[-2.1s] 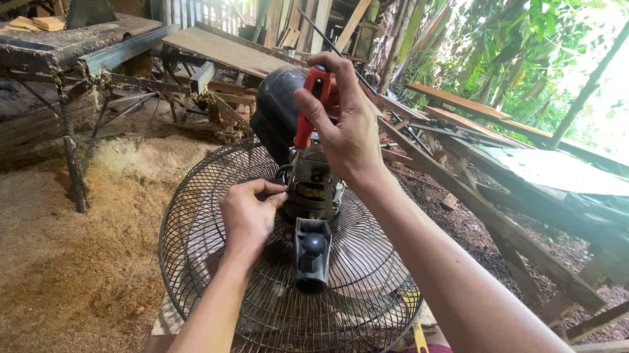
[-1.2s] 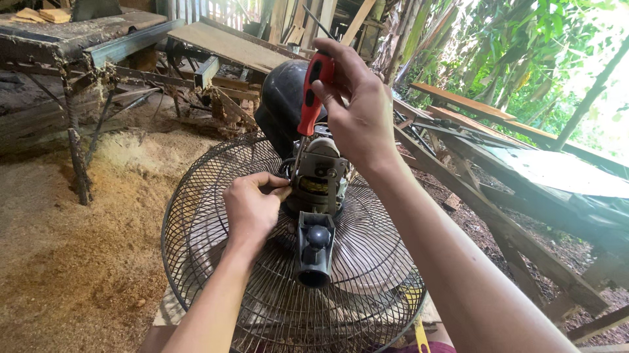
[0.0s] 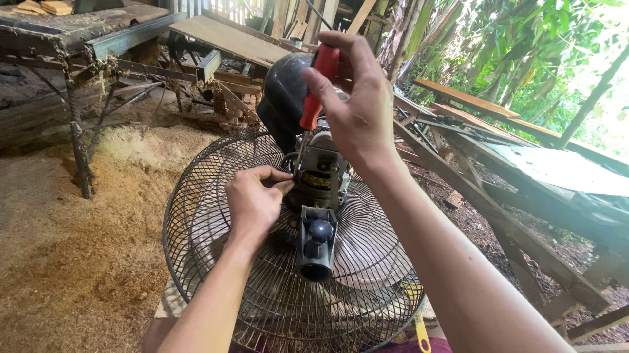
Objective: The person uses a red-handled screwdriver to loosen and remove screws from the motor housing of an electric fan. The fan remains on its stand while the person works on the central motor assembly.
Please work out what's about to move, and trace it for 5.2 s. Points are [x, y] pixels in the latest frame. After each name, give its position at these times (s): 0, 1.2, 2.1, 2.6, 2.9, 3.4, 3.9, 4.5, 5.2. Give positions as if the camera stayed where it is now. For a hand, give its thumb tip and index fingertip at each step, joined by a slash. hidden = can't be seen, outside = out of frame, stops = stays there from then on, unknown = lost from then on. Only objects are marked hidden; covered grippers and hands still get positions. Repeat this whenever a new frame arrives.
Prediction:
right hand: [308, 74]/[325, 40] [308, 75]/[325, 44] [324, 82]/[329, 45] [314, 85]/[326, 42] [301, 86]/[320, 40] [303, 81]/[322, 41] [306, 70]/[321, 34] [310, 68]/[323, 33] [318, 70]/[328, 37]

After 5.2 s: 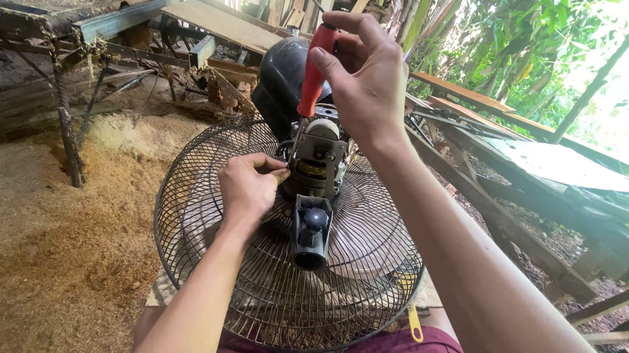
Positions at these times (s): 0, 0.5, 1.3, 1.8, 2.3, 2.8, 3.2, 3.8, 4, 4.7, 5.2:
right hand: [317, 55]/[328, 20] [300, 60]/[318, 21] [319, 59]/[328, 16] [323, 61]/[333, 23] [313, 61]/[328, 27] [326, 51]/[335, 30] [321, 52]/[332, 23] [318, 66]/[334, 25] [321, 66]/[332, 17] [303, 75]/[331, 26] [305, 74]/[333, 26]

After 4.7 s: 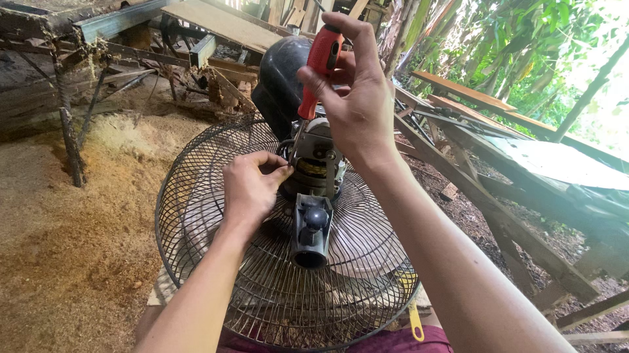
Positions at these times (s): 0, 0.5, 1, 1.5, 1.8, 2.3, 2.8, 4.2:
right hand: [303, 74]/[331, 25] [305, 73]/[333, 25] [309, 69]/[328, 16] [313, 63]/[327, 7] [312, 62]/[336, 23] [321, 60]/[329, 15] [308, 59]/[327, 18] [325, 68]/[327, 13]

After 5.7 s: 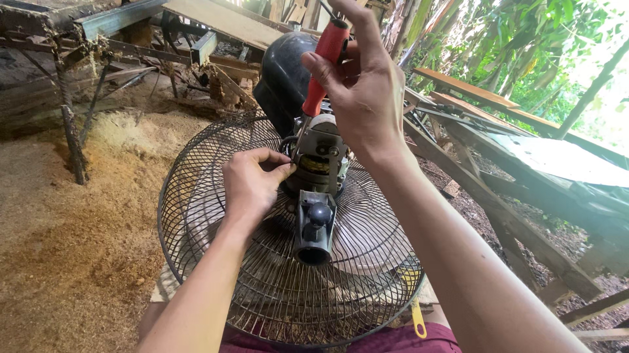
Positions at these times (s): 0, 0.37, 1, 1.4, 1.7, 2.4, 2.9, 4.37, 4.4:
right hand: [306, 59]/[334, 8] [322, 50]/[333, 12] [307, 56]/[340, 32] [326, 52]/[355, 19] [332, 58]/[352, 23] [327, 60]/[341, 14] [346, 49]/[357, 3] [326, 50]/[347, 9] [328, 47]/[346, 7]

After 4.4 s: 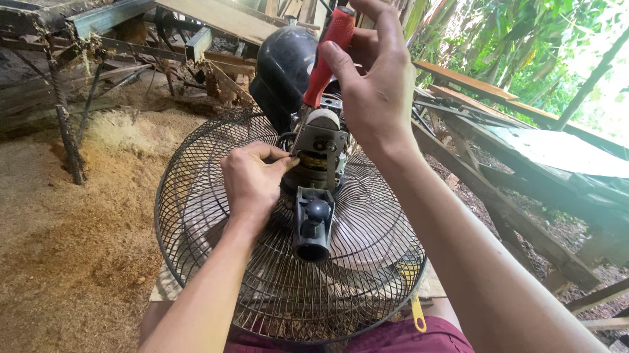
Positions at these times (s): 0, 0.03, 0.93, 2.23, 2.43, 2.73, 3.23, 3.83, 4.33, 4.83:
right hand: [323, 46]/[343, 4] [325, 43]/[342, 3] [324, 54]/outside [331, 52]/[342, 7] [330, 51]/[340, 7] [328, 49]/[340, 6] [329, 61]/[333, 3] [331, 56]/[342, 6] [327, 58]/[336, 3] [329, 46]/[337, 3]

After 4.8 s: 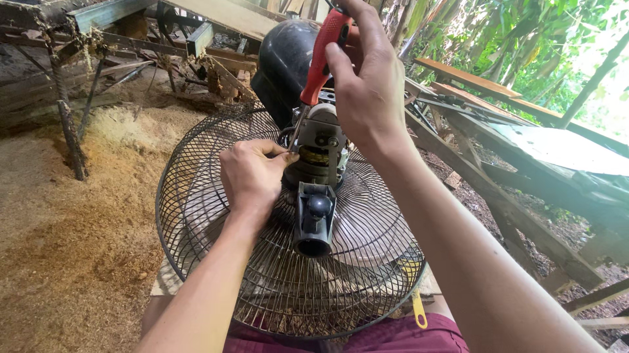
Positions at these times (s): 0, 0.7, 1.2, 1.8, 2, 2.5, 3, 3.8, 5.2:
red-handled screwdriver: [314, 84] [312, 89] [325, 95] [319, 98] [316, 99] [319, 102] [318, 98] [319, 102] [318, 96]
left hand: [292, 152]/[286, 152] [291, 154]/[284, 152] [290, 158]/[285, 156] [292, 164]/[284, 166] [293, 163]/[286, 164] [289, 165]/[286, 164] [291, 163]/[288, 162] [292, 165]/[285, 166] [285, 162]/[286, 158]
right hand: [329, 42]/outside [315, 61]/[334, 9] [338, 72]/[355, 26] [334, 70]/[349, 22] [328, 80]/[347, 38] [322, 82]/[342, 37] [316, 77]/[338, 29] [337, 72]/[347, 29] [325, 66]/[348, 20]

